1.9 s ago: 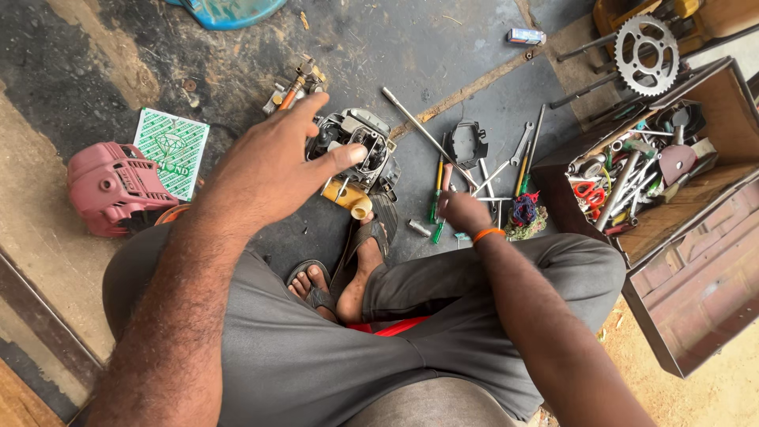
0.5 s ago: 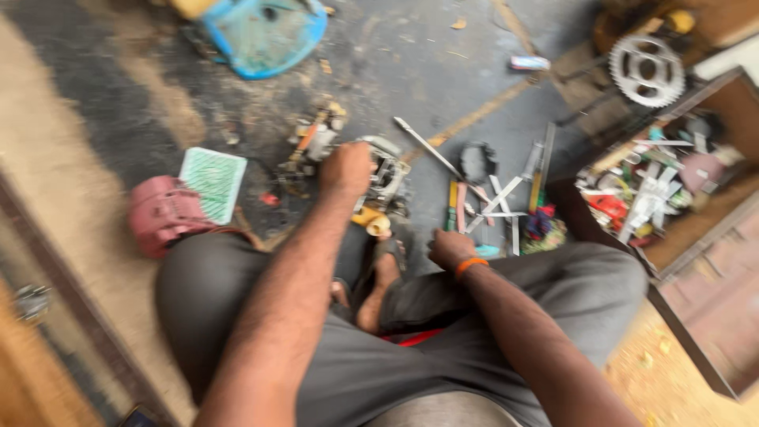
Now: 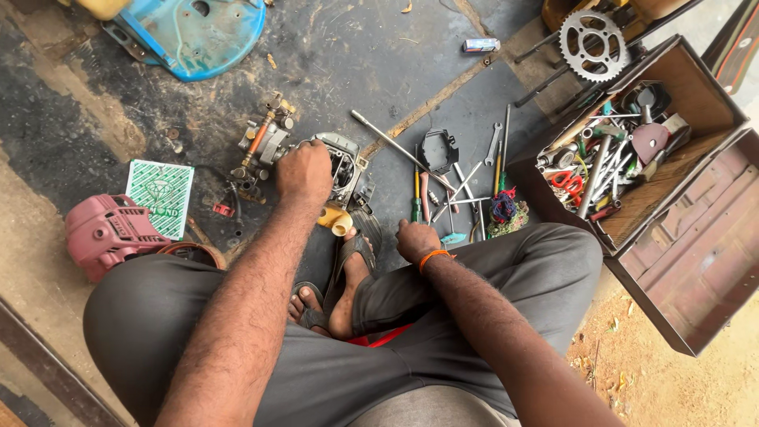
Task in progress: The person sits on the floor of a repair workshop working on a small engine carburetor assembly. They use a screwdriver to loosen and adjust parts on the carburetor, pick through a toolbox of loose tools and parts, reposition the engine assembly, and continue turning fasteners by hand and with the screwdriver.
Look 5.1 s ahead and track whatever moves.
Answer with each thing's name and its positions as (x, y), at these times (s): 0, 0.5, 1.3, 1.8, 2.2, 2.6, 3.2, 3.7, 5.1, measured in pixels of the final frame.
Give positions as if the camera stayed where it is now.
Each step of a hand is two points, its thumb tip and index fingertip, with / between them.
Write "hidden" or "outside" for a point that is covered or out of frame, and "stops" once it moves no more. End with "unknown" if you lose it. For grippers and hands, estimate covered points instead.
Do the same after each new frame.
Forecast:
left hand: (319, 167)/(312, 150) (315, 160)/(315, 163) (321, 164)/(316, 163) (322, 165)/(317, 163) (318, 157)/(317, 158) (320, 151)/(319, 150) (284, 144)/(284, 143) (293, 159)/(287, 159) (283, 143)/(276, 135)
right hand: (397, 235)/(405, 229) (392, 242)/(405, 231) (384, 248)/(395, 235) (383, 244)/(395, 235) (382, 245)/(394, 235) (384, 243)/(394, 234) (383, 246)/(394, 234) (384, 245)/(396, 235) (424, 173)/(427, 187)

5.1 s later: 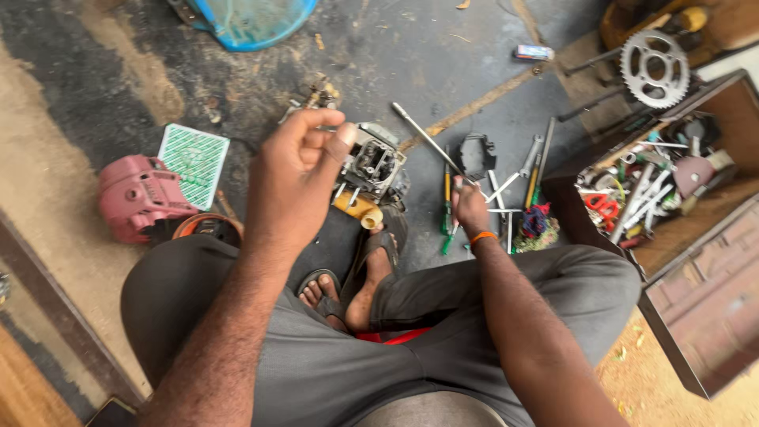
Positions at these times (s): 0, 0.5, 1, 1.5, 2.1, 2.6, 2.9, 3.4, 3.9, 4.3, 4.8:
spark plug: hidden hidden (435, 172) (364, 173) (368, 147) (345, 142) (351, 140) (347, 144) (359, 141) (351, 146) (372, 147)
steel socket: hidden hidden (446, 174) (422, 197) (428, 198) (373, 198) (381, 200) (376, 209) (371, 217) (367, 224) (392, 212)
left hand: (349, 131)/(338, 121) (363, 129)/(346, 121) (404, 147)/(370, 128) (366, 145)/(386, 149) (355, 130)/(374, 129) (325, 116)/(350, 122) (332, 114)/(359, 121) (324, 117)/(355, 126) (338, 114)/(366, 123) (339, 137)/(357, 128) (361, 138)/(368, 140)
right hand: (458, 176)/(458, 191) (457, 201)/(471, 203) (438, 183)/(429, 182) (427, 190)/(408, 184) (419, 196)/(417, 203) (355, 191)/(355, 200) (356, 196)/(362, 199) (353, 213)/(353, 198) (357, 221)/(359, 215) (354, 228)/(358, 206) (380, 220)/(387, 205)

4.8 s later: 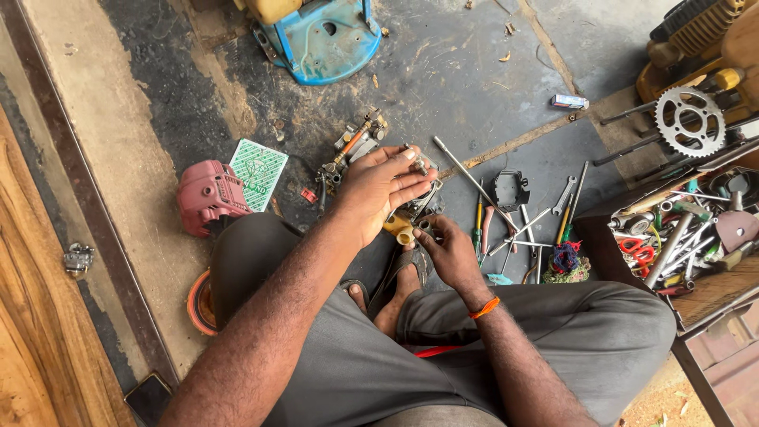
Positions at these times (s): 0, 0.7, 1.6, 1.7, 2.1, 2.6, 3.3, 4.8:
spark plug: (417, 163) (414, 164) (397, 152) (397, 153) (403, 160) (418, 174) (425, 196) (423, 192)
green-handled screwdriver: hidden hidden hidden hidden (468, 258) (470, 211) (482, 217) (469, 219)
left hand: (409, 153)/(414, 157) (411, 150)/(406, 160) (384, 141)/(394, 136) (383, 148)/(391, 142) (397, 153)/(410, 144) (414, 162)/(432, 161) (432, 204)/(437, 189) (431, 201)/(432, 185)
right hand: (416, 233)/(423, 222) (423, 235)/(434, 241) (476, 252)/(487, 244) (473, 256)/(488, 245) (469, 254)/(487, 244) (469, 205)/(453, 202) (478, 226)/(481, 209) (460, 222)/(459, 206)

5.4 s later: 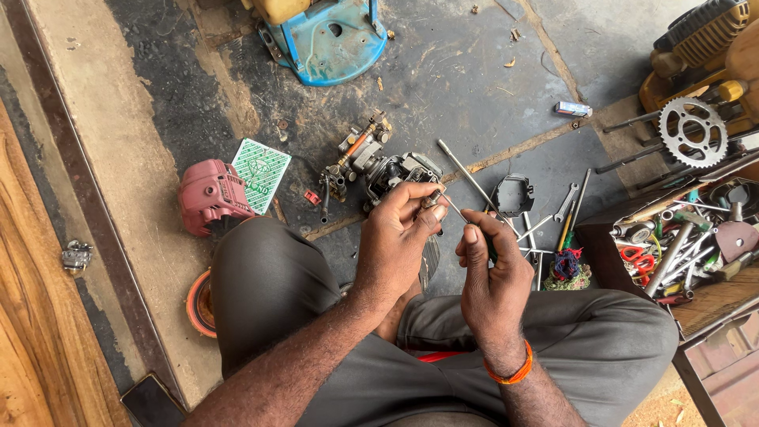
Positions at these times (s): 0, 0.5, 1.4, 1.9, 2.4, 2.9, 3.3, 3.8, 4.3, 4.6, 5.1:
spark plug: (431, 199) (430, 202) (430, 207) (433, 204) (433, 204) (434, 204) (432, 202) (437, 207) (440, 199) (445, 200) (446, 200)
green-handled screwdriver: (476, 229) (478, 229) (484, 231) (488, 227) (479, 228) (477, 231) (475, 229) (488, 230) (493, 230) stops
left hand: (438, 209)/(438, 190) (440, 209)/(439, 190) (445, 211)/(443, 190) (450, 210)/(448, 188) (447, 208)/(444, 187) (446, 211)/(442, 189) (442, 210)/(441, 186) (449, 213)/(447, 192) (442, 202)/(455, 190) stops
right hand: (467, 231)/(463, 216) (466, 230)/(466, 214) (479, 230)/(468, 215) (483, 226)/(470, 212) (478, 230)/(466, 217) (475, 232)/(465, 220) (471, 231)/(461, 219) (482, 230)/(472, 218) (488, 228)/(478, 218) (492, 227)/(485, 217) (486, 229)/(482, 218)

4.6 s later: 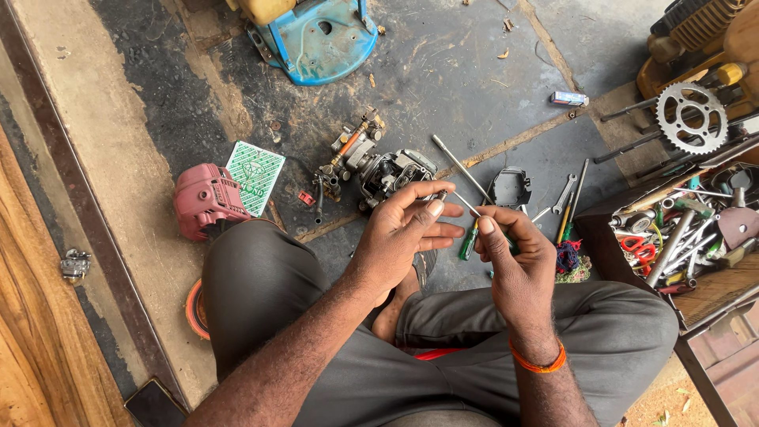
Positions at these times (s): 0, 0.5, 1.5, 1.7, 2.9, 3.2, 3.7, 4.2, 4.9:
spark plug: (435, 198) (437, 198) (435, 206) (434, 207) (430, 203) (431, 196) (432, 191) (435, 195) (444, 218)
green-handled screwdriver: (490, 225) (487, 229) (478, 232) (475, 233) (479, 232) (486, 226) (461, 233) (459, 236) (568, 196)
left hand: (436, 202)/(449, 186) (438, 203)/(451, 189) (441, 212)/(448, 196) (442, 213)/(448, 196) (434, 208)/(440, 191) (428, 202)/(439, 192) (430, 196)/(438, 187) (433, 198)/(441, 191) (459, 227)/(448, 208)
right hand: (484, 224)/(477, 214) (477, 226)/(473, 214) (468, 232)/(459, 221) (462, 229)/(448, 222) (466, 230)/(455, 223) (481, 221)/(465, 231) (454, 229)/(446, 234) (450, 230)/(447, 233) (577, 208)/(581, 194)

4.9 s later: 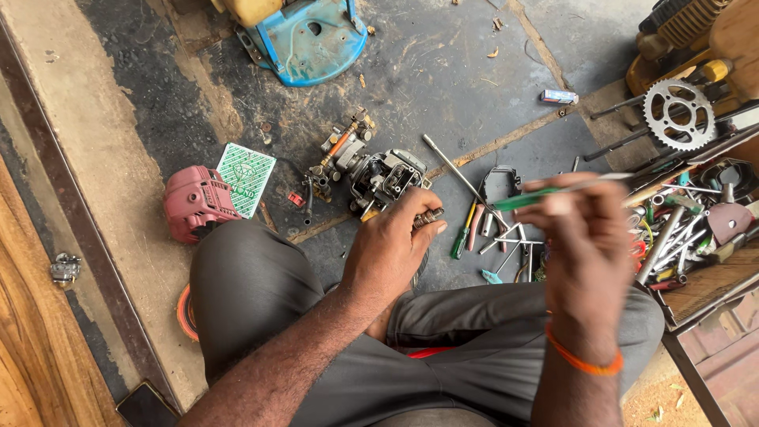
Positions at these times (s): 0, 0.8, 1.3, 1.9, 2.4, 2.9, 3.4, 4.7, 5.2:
spark plug: (428, 217) (441, 224) (443, 226) (446, 227) (442, 225) (438, 220) (436, 219) (429, 206) (433, 209)
green-handled screwdriver: (548, 193) (552, 200) (524, 201) (562, 205) (483, 216) (470, 217) (468, 218) (487, 227) (487, 228)
left hand: (443, 226)/(432, 207) (452, 235)/(443, 215) (457, 235)/(444, 214) (457, 235)/(446, 216) (455, 236)/(441, 214) (455, 232)/(437, 215) (452, 228)/(436, 213) (430, 206)/(436, 199) (435, 215)/(442, 203)
right hand: (556, 205)/(560, 192) (548, 209)/(556, 203) (522, 205)/(532, 196) (544, 209)/(556, 195) (483, 212)/(481, 208) (464, 217)/(465, 223) (461, 219)/(461, 224) (484, 236)/(493, 225) (486, 231)/(491, 226)

